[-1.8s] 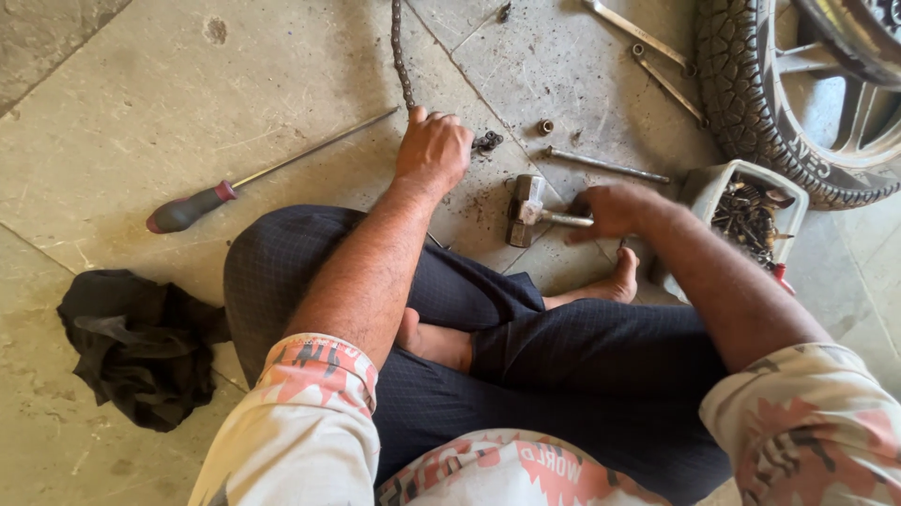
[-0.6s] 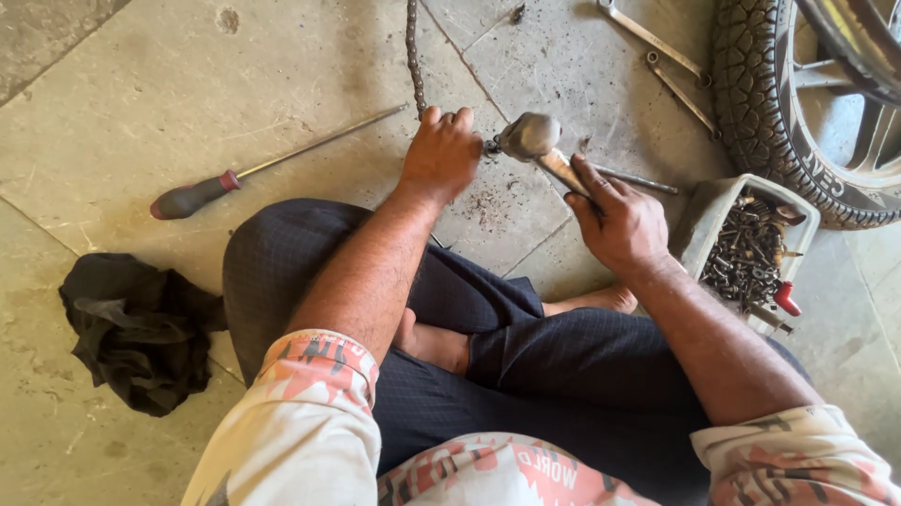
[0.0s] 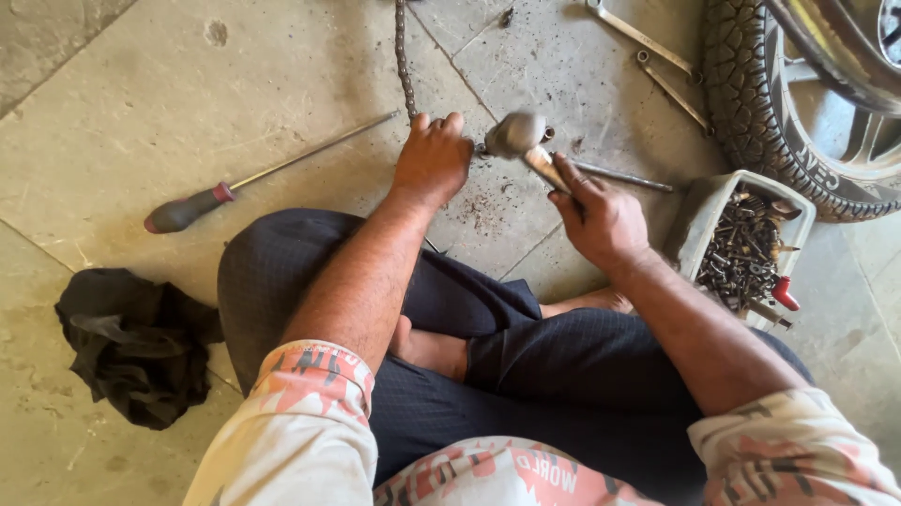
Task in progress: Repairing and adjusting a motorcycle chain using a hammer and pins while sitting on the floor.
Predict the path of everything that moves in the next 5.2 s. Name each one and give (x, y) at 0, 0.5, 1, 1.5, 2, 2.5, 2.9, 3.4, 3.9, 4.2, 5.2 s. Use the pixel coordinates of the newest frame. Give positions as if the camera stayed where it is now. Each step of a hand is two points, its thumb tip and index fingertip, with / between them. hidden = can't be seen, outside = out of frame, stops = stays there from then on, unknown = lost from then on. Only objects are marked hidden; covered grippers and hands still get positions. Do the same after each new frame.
steel hammer: (543, 164) (574, 152) (552, 148) (631, 105) (584, 127) (540, 119) (608, 101) (590, 117) (615, 143) stops
motorcycle drive chain: (403, 70) (403, 70) (407, 71) (405, 69) (403, 70) (401, 75) (405, 73) (409, 77) (415, 76) (416, 75) (429, 54)
left hand: (461, 149)/(459, 162) (456, 144)/(452, 153) (460, 148)/(459, 160) (456, 139)/(449, 153) (458, 144)/(453, 157) (457, 144)/(454, 155) (457, 145)/(453, 155) (458, 145)/(448, 168) (460, 145)/(455, 165) (460, 144)/(456, 169) (488, 180)/(491, 149)
right hand: (555, 197)/(559, 153) (585, 179)/(603, 135) (562, 187)/(569, 145) (618, 154)/(642, 108) (590, 173)/(600, 124) (562, 165)/(564, 139) (606, 150)/(625, 91) (590, 140)/(594, 137) (492, 180)/(497, 156) (522, 155)/(521, 146) (770, 222)/(767, 196)

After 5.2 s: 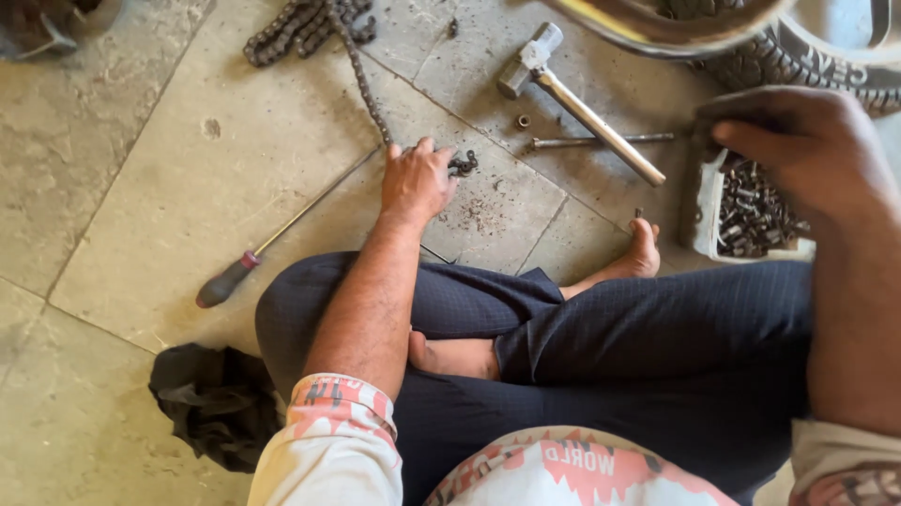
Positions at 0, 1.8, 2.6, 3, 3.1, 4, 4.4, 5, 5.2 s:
motorcycle drive chain: (363, 87) (385, 92) (387, 85) (402, 84) (400, 90) (393, 106) (434, 104) (439, 92) (438, 87)
left hand: (455, 180)/(449, 151) (489, 185)/(491, 170) (469, 194)/(464, 177) (464, 186)/(460, 180) (465, 187)/(457, 185) (458, 200)/(450, 189) (470, 186)/(462, 175) (443, 175)/(438, 167) (442, 169)/(438, 154)
right hand: (710, 138)/(700, 114) (669, 175)/(665, 159) (488, 184)/(490, 183) (488, 183)/(488, 178) (495, 185)/(495, 178) (491, 187)/(502, 179) (536, 161)/(536, 169) (574, 136)/(571, 128) (582, 141)/(584, 131)

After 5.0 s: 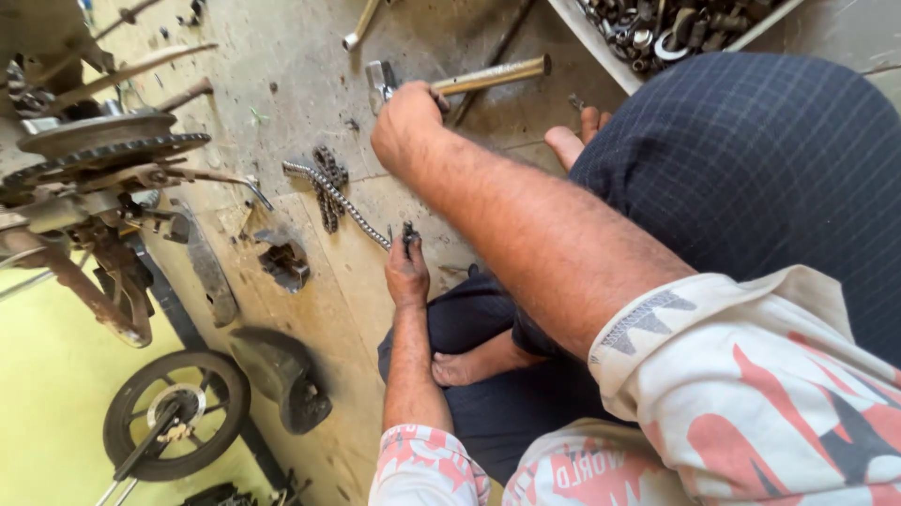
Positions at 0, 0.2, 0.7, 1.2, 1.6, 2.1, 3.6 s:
motorcycle drive chain: (352, 211) (343, 214) (316, 217) (301, 247) (314, 256) (303, 260) (379, 204)
left hand: (416, 241)/(411, 237) (406, 242)/(397, 236) (391, 240)/(367, 231) (377, 243)/(364, 236) (388, 236)/(383, 235) (374, 235)/(378, 235) (470, 188)/(459, 179)
right hand: (403, 153)/(407, 140) (412, 147)/(414, 129) (438, 113)/(446, 105) (452, 108)/(462, 90) (450, 78)/(462, 59) (424, 100)/(431, 84) (305, 71)/(312, 87)

